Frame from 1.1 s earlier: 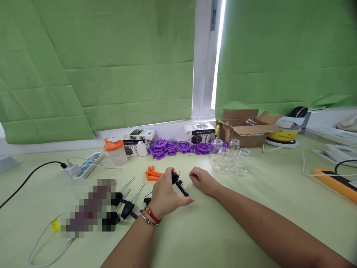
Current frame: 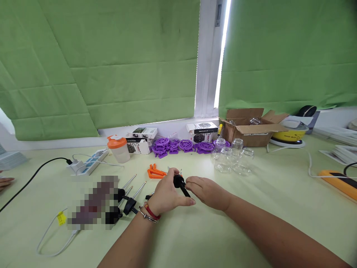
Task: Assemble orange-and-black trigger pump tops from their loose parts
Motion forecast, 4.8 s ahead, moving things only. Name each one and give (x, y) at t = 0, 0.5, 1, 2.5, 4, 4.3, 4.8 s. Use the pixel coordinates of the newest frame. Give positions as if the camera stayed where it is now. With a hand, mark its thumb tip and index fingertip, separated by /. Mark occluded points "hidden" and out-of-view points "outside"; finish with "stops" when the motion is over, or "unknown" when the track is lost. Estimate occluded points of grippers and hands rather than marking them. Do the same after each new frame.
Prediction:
left hand: (194, 203)/(182, 176) (194, 205)/(182, 178) (195, 207)/(183, 180) (194, 208)/(182, 181) (190, 200)/(177, 174) (189, 199)/(177, 174) (189, 196)/(176, 174)

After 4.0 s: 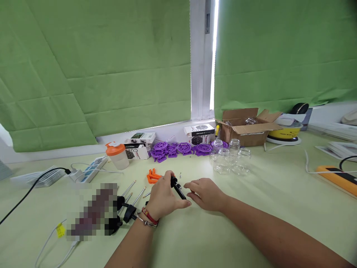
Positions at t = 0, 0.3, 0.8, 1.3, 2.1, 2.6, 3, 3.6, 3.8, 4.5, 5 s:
orange-and-black trigger pump top: (177, 187) (177, 187) (176, 187) (176, 186) (176, 186) (176, 187) (178, 187) (177, 185) (177, 184) (177, 175) (184, 166)
left hand: (190, 204)/(176, 178) (189, 203)/(175, 178) (188, 200)/(175, 178) (188, 200)/(174, 179) (189, 201)/(175, 180) (188, 200)/(175, 179) (188, 202)/(177, 177) (186, 199)/(177, 174) (186, 198)/(174, 168) (175, 175)/(174, 171) (162, 171)/(161, 171)
right hand: (190, 195)/(184, 190) (190, 194)/(183, 186) (191, 196)/(182, 188) (190, 195)/(183, 186) (190, 196)/(183, 187) (185, 193)/(190, 204) (183, 196)/(190, 206) (184, 195)/(187, 205) (184, 194)/(187, 204) (193, 181)/(190, 183) (198, 173)/(197, 176)

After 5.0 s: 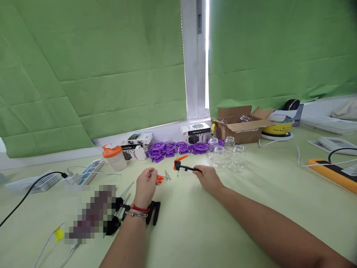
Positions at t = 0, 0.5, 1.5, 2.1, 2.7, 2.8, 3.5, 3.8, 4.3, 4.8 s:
orange-and-black trigger pump top: (181, 165) (190, 165) stops
black pump body with metal tube: (126, 211) (126, 211) (126, 211) (126, 213) (128, 212) (128, 212) (127, 211) (125, 211) (127, 202) (165, 186)
orange trigger lever: hidden hidden hidden hidden hidden hidden (154, 175) (155, 170) (167, 164) (194, 159)
left hand: (158, 171)/(158, 171) (156, 181)/(152, 186) (139, 181)/(140, 183) (133, 206)/(128, 205) (133, 210)/(133, 209) (132, 209)/(132, 210) (135, 207)/(129, 207) (133, 206)/(127, 211) (132, 198)/(130, 192) (165, 186)/(165, 180)
right hand: (195, 171)/(193, 174) (201, 169)/(201, 173) (201, 171)/(202, 173) (184, 178)/(179, 176) (162, 176)/(160, 178) (162, 177)/(161, 179) (164, 178)/(162, 179) (164, 173)/(162, 174) (176, 169)/(177, 168) (207, 169)/(205, 164)

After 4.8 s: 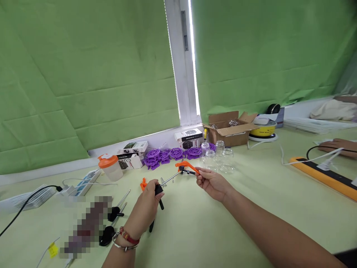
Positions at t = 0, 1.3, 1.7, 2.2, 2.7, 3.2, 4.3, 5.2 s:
black pump body with metal tube: (158, 191) (173, 192) (174, 189) (174, 190) (175, 192) (175, 192) (174, 190) (148, 181)
orange trigger lever: (187, 165) (177, 185) (177, 187) (178, 190) (179, 186) (179, 187) (177, 189) (152, 174)
left hand: (160, 192)/(160, 186) (179, 196)/(175, 181) (178, 196)/(174, 177) (178, 198)/(175, 177) (177, 197)/(179, 181) (177, 197)/(180, 180) (177, 197)/(173, 178) (149, 178)/(148, 173)
right hand: (199, 173)/(196, 168) (188, 187)/(186, 187) (189, 187)/(188, 186) (188, 189)/(188, 187) (189, 187)/(188, 186) (188, 188)/(188, 188) (187, 189)/(187, 187) (184, 190)/(183, 189)

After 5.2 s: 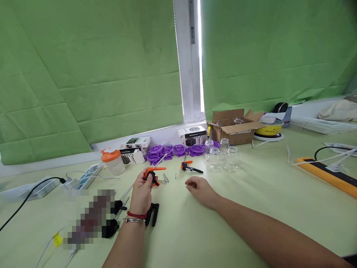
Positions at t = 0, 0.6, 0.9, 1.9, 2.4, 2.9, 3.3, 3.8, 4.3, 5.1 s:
black pump body with metal tube: (152, 176) (150, 177) (150, 178) (184, 194) (184, 194) (184, 195) (183, 195) (185, 197) (184, 197) (152, 178)
orange trigger lever: (156, 169) (154, 170) (154, 170) (191, 190) (192, 190) (192, 193) (191, 192) (194, 197) (193, 197) (158, 169)
thin metal pin: (167, 178) (165, 178) (165, 178) (182, 179) (181, 181) (182, 182) (181, 183) (182, 184) (182, 183) hidden
left hand: (153, 173)/(151, 168) (152, 173)/(150, 170) (152, 173)/(150, 170) (189, 192)/(188, 182) (190, 193)/(189, 183) (191, 195)/(189, 185) (189, 194)/(188, 186) (190, 196)/(191, 189) (186, 194)/(188, 189) (151, 172)/(151, 170)
right hand: (187, 186)/(186, 186) (167, 181)/(167, 182) (169, 181)/(168, 183) (182, 171)/(182, 173) (181, 174)/(181, 177) (183, 175)/(182, 178) (183, 177)/(181, 179) (183, 178)/(183, 178) (184, 179)/(182, 180) (166, 212)/(160, 208)

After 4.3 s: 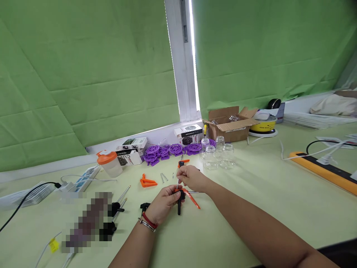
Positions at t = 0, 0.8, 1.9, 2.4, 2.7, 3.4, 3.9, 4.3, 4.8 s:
black pump body with metal tube: (180, 196) (148, 179) (162, 181) (163, 181) (163, 180) (165, 181) (164, 178) (166, 174) (167, 176)
orange trigger lever: (190, 196) (154, 169) (166, 172) (168, 173) (168, 172) (170, 173) (169, 172) stops
black plastic nozzle piece: (153, 215) (153, 215) (179, 191) (177, 192) (177, 191) (176, 190) (174, 191) (174, 189) (178, 198)
left hand: (182, 192)/(185, 188) (147, 173)/(147, 171) (163, 178)/(163, 176) (164, 178)/(164, 176) (165, 178)/(165, 175) (165, 179)/(165, 175) (165, 177)/(161, 177) (165, 179)/(163, 172) (181, 193)/(167, 168)
right hand: (181, 178)/(178, 179) (163, 211)/(157, 208) (178, 197)/(176, 192) (176, 198)/(176, 195) (177, 196)/(176, 194) (177, 196)/(178, 193) (173, 198)/(175, 195) (173, 193)/(175, 194) (174, 193)/(174, 200)

